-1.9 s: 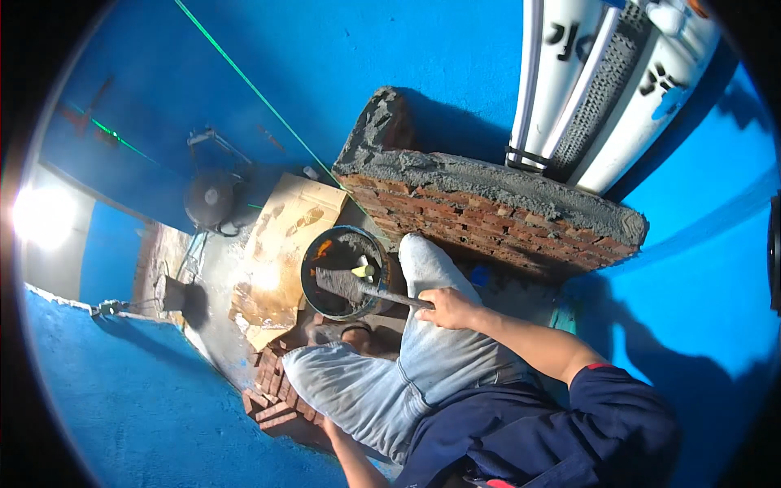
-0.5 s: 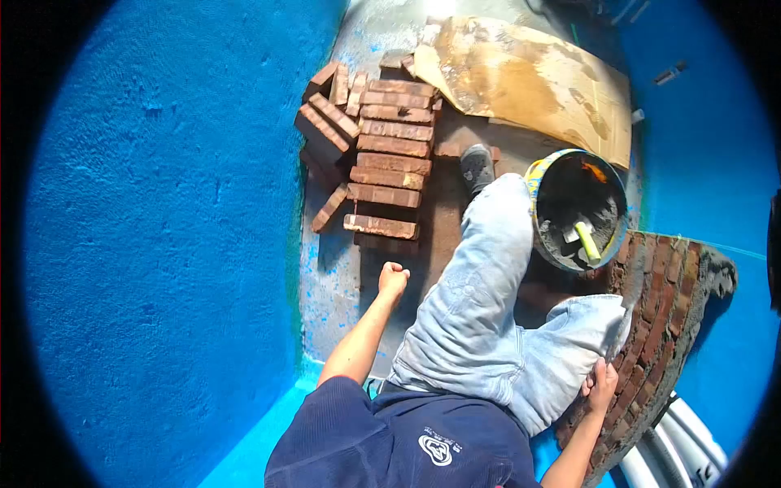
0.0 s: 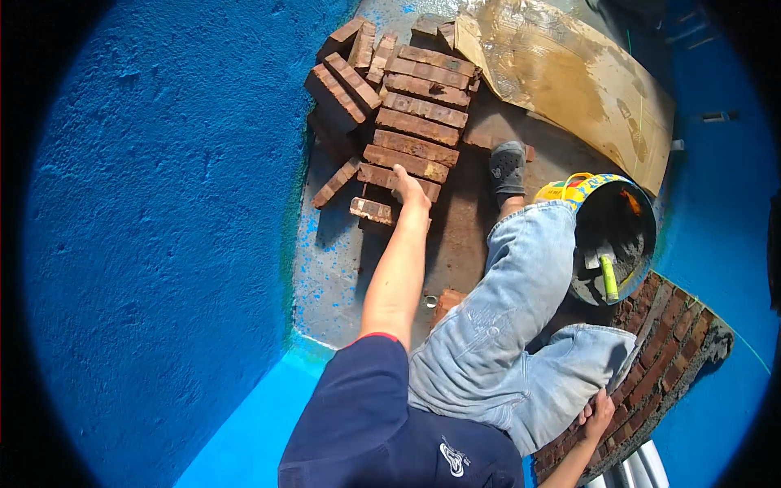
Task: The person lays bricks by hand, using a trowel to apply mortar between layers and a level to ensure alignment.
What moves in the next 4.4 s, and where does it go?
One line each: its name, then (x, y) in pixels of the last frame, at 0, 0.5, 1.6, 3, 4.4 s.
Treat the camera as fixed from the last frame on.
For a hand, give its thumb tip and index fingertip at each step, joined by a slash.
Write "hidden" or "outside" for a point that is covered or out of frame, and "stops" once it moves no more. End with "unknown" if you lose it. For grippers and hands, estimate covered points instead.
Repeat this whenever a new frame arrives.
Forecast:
long metal brick trowel: (622, 368) (623, 367) (616, 368) (625, 347) (634, 436)
red brick: (395, 182) (394, 186) (337, 303) (724, 353) (726, 344)
left hand: (397, 164)/(402, 179) (389, 166)/(396, 193) (293, 292)/(356, 253) (706, 351)/(733, 329) (701, 366)/(718, 350)
right hand: (606, 390)/(597, 404) (607, 387)/(597, 403) (597, 381)/(591, 388) (582, 385)/(569, 388) (588, 460)/(581, 461)

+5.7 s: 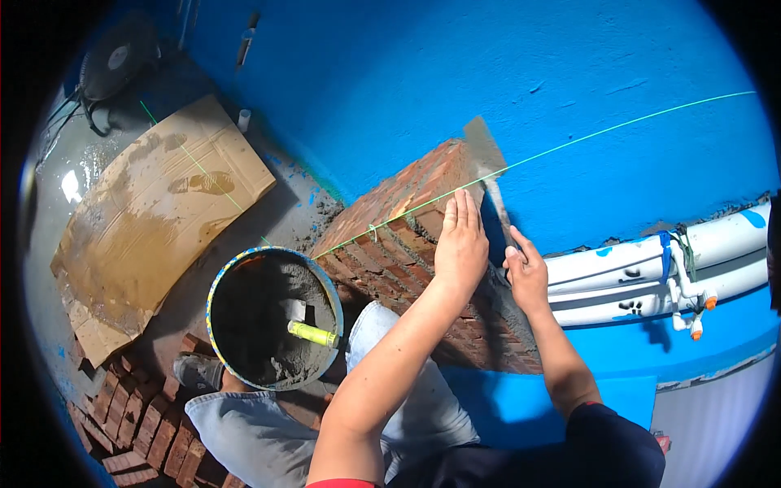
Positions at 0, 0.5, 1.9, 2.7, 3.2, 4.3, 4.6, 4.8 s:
long metal brick trowel: (493, 185) (486, 193) (487, 185) (517, 197) (520, 207) (501, 128) (447, 145) (457, 143)
left hand: (478, 234)/(471, 202) (472, 235)/(469, 200) (465, 229)/(462, 202) (441, 337)/(448, 321) (482, 289)/(489, 260) (471, 338)/(468, 313) (419, 384)/(416, 372) (399, 378)/(398, 359)
right hand: (510, 251)/(512, 232) (502, 256)/(501, 237) (505, 241)/(503, 223) (532, 257)/(527, 238) (538, 268)/(534, 252) (555, 181)/(557, 171) (498, 121)/(526, 124) (497, 117)/(520, 114)

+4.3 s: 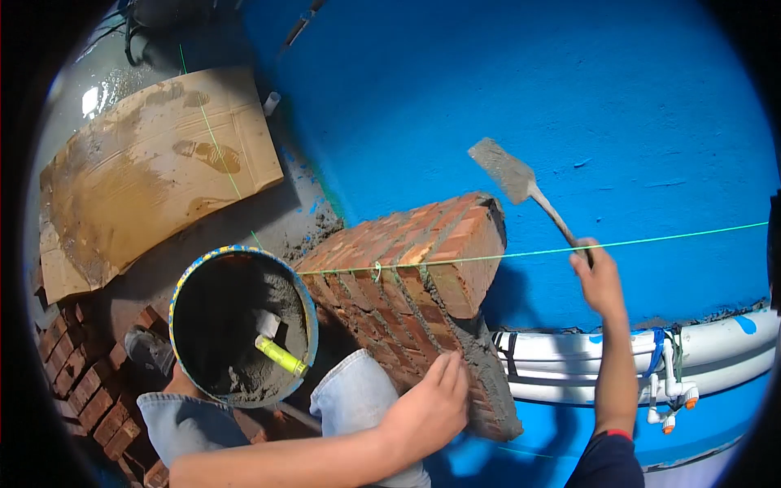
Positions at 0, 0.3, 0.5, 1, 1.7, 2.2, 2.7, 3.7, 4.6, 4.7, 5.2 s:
long metal brick trowel: (536, 194) (478, 198) (488, 198) (552, 166) (470, 401) (431, 374) (454, 377) (391, 392) (457, 429) (450, 428) (446, 425)
red brick: hidden hidden hidden hidden (112, 439) (112, 439) (129, 335) outside (554, 386) (544, 375) (530, 356)
left hand: (454, 406)/(456, 380) (387, 440)/(386, 427) (368, 431)/(370, 411) (365, 428)/(369, 408) (320, 474)/(308, 468) (175, 451)/(161, 441) (137, 339)/(132, 327) unknown
right hand: (575, 261)/(579, 252) (539, 187)/(564, 197) (539, 183)/(561, 185) (593, 192)/(607, 192) (459, 434)/(462, 445) (421, 422)/(432, 427) (441, 433)/(451, 438) (377, 443)/(380, 450) (425, 461)/(424, 471) (418, 460)/(417, 470) (411, 459)/(412, 468)

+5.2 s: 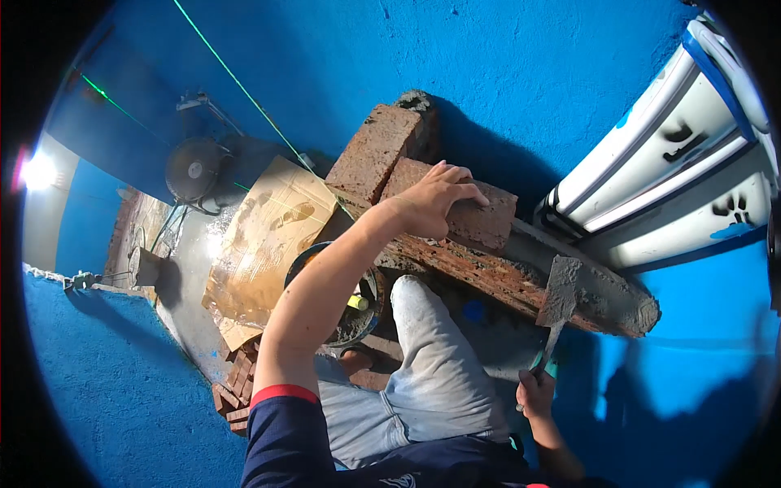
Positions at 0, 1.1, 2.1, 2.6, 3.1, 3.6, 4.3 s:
long metal brick trowel: (556, 327) (515, 189) (462, 195) (499, 186) (475, 201) (505, 276) (446, 247)
left hand: (441, 223)/(484, 202) (454, 217)/(440, 236) (452, 214)/(436, 227) (467, 236)/(477, 255) (483, 228)/(490, 251) (416, 331)/(422, 345) (353, 370)/(366, 380)
right hand: (517, 377)/(522, 388) (554, 276)/(556, 244) (519, 249)/(514, 224) (557, 259)/(556, 233) (534, 256)/(529, 235) (554, 326)/(560, 323) (502, 267)/(525, 276)

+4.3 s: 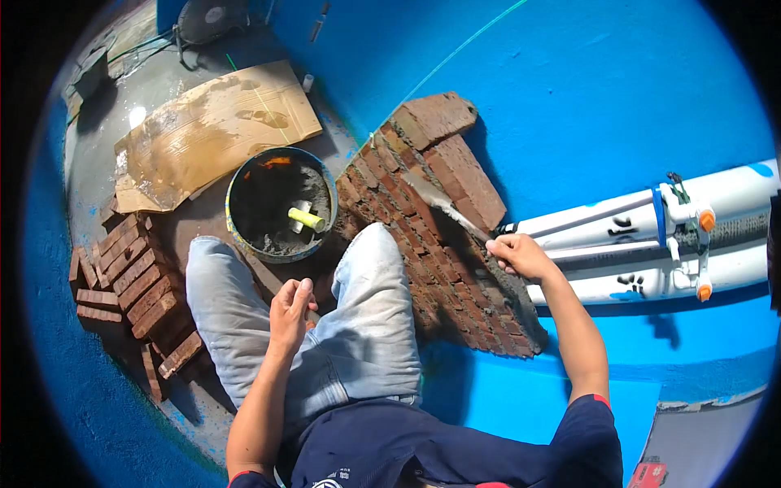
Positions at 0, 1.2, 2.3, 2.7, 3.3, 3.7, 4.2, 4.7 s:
long metal brick trowel: (449, 211) (401, 182) (541, 291) (537, 322) (511, 275) (524, 248) (454, 247) (424, 243)
left hand: (306, 280)/(309, 299) (284, 279)/(288, 296) (239, 280)/(251, 301) (180, 286)/(185, 289) (193, 273)/(196, 288) (158, 289)/(170, 292) (201, 363)/(209, 369) (190, 365)/(190, 366)
right hand: (489, 244)/(495, 260) (414, 223)/(424, 235) (506, 337)/(501, 339) (517, 362)/(513, 358) (499, 289)/(485, 293) (495, 281)/(477, 309) (433, 295)/(438, 315) (410, 294)/(418, 307)

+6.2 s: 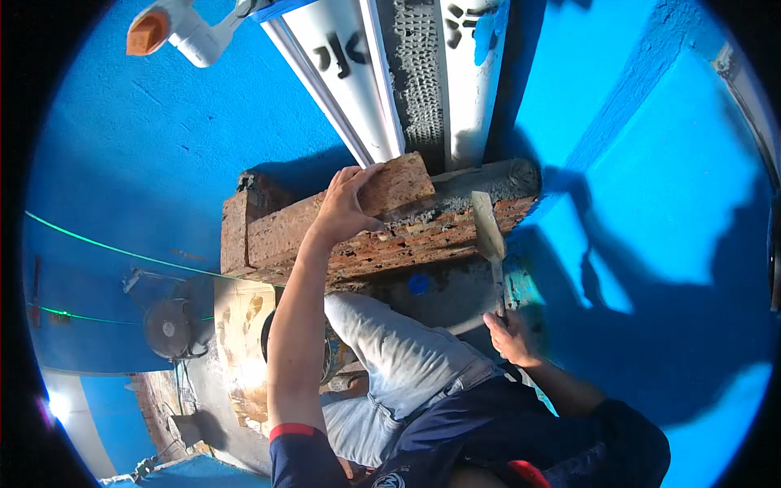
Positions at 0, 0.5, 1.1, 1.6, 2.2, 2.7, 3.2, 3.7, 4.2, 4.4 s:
long metal brick trowel: (495, 262) (498, 257) (436, 196) (367, 187) (391, 185) (399, 187) (461, 196) (392, 182) (360, 263) (342, 301)
red brick: (388, 187) (386, 196) (378, 200) stops
left hand: (378, 229)/(379, 166) (384, 229)/(393, 172) (336, 215)/(324, 183) (348, 219)/(334, 187) (349, 220)/(335, 189) (344, 223)/(331, 192) (427, 342)/(425, 331) (393, 348)/(389, 337) outside (437, 473)/(437, 476)
right hand: (487, 317)/(498, 335) (490, 308)/(502, 325) (493, 255)/(484, 227) (429, 233)/(417, 213) (455, 222)/(444, 205) (465, 217)/(452, 201) (517, 246)/(511, 224) (456, 221)/(444, 203) (403, 306)/(417, 308) (384, 325)/(396, 323)

